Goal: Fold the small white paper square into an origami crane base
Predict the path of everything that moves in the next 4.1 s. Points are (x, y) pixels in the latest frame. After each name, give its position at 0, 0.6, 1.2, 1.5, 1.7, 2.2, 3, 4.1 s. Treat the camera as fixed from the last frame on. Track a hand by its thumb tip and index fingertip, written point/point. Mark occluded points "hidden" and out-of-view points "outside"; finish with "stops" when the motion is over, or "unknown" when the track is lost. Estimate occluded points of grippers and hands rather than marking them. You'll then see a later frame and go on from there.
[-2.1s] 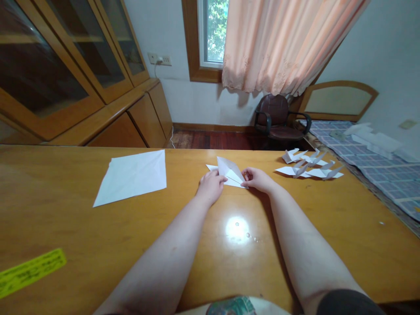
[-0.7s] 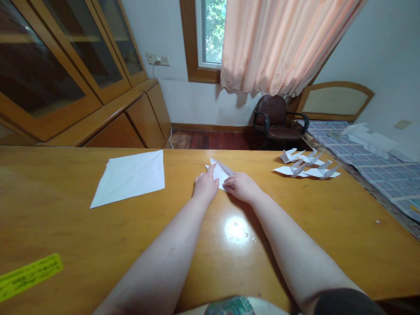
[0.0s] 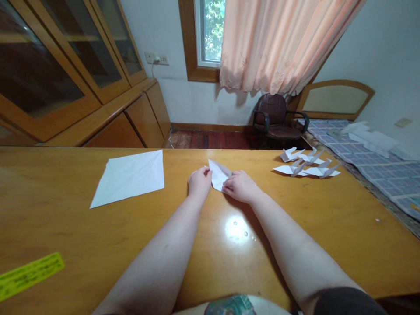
small white folded origami paper: (219, 176) (218, 180) (220, 178) (224, 182) (224, 185) (224, 186) (222, 185) (230, 195)
left hand: (211, 171)/(211, 170) (209, 167)/(210, 166) (213, 179)/(211, 172) (214, 179)/(216, 176) (215, 179)/(218, 176) (221, 183)/(220, 173) (218, 181)/(220, 181) (227, 185)/(226, 182)
right hand: (224, 189)/(227, 193) (219, 202)/(224, 198) (222, 190)/(226, 191) (232, 174)/(229, 174) (229, 179)/(225, 179) stops

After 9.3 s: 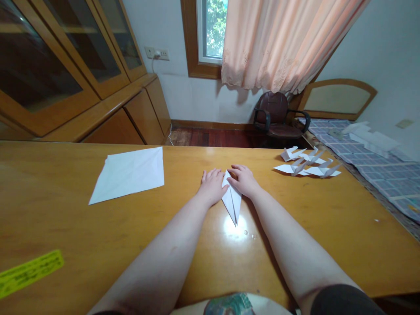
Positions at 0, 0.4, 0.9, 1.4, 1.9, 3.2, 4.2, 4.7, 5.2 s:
right hand: (228, 178)/(227, 170) (228, 178)/(227, 170) (229, 178)/(226, 171) (229, 177)/(227, 170) (229, 178)/(227, 170) (229, 177)/(226, 171) (230, 177)/(227, 167) (227, 179)/(223, 173) (229, 179)/(228, 182)

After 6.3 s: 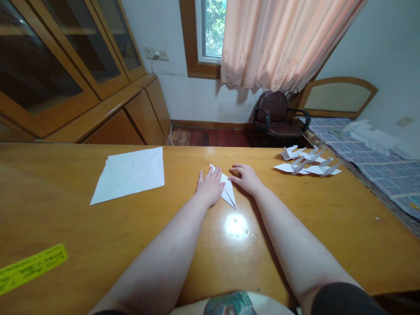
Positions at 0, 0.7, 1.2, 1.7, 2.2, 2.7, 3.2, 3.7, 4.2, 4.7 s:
small white folded origami paper: (226, 187) (226, 187) (226, 187) (226, 186) (230, 170) (237, 170) stops
left hand: (224, 182)/(222, 169) (229, 184)/(221, 169) (226, 183)/(222, 169) (231, 188)/(220, 165) (220, 179)/(223, 177) (222, 179)/(226, 178) (220, 179)/(224, 181) (221, 181)/(223, 181) (222, 182)/(228, 182) (222, 182)/(228, 182)
right hand: (229, 177)/(229, 171) (226, 185)/(229, 167) (232, 201)/(230, 169) (228, 185)/(224, 180) (231, 177)/(230, 177) (232, 180)/(231, 176) (230, 180)/(229, 177) (228, 181)/(228, 177) (229, 178)/(229, 177) (230, 177)/(229, 177)

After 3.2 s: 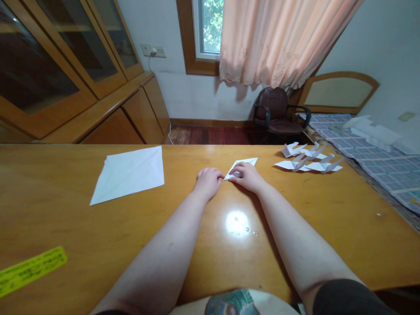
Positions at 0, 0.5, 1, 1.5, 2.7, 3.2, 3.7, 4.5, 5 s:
small white folded origami paper: (238, 167) (238, 167) (238, 166) (238, 165) (237, 166) (238, 165) (238, 165) (238, 167) (228, 168)
left hand: (220, 178)/(225, 179) (222, 179)/(224, 180) (222, 180)/(228, 180) (223, 180)/(228, 180) (219, 180)/(225, 183) (219, 179)/(225, 180) (223, 184)/(232, 181) (222, 183)/(231, 182) (230, 181)/(233, 181)
right hand: (230, 178)/(229, 175) (228, 179)/(229, 175) (229, 176)/(229, 175) (230, 175)/(229, 175) (230, 176)/(231, 175) (230, 176)/(231, 175) (229, 176)/(230, 175) (237, 175)/(237, 168) (235, 171)/(234, 172)

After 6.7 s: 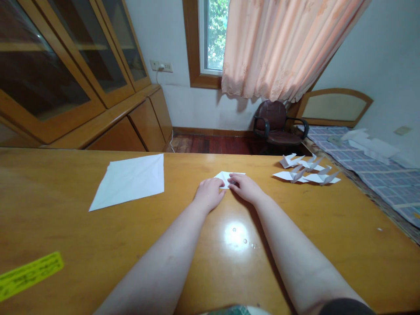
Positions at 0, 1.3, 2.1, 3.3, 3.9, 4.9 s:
right hand: (229, 187)/(227, 182) (229, 185)/(229, 187) (227, 186)/(230, 188) (225, 188)/(228, 190) (226, 191)/(228, 191) (227, 188)/(233, 190)

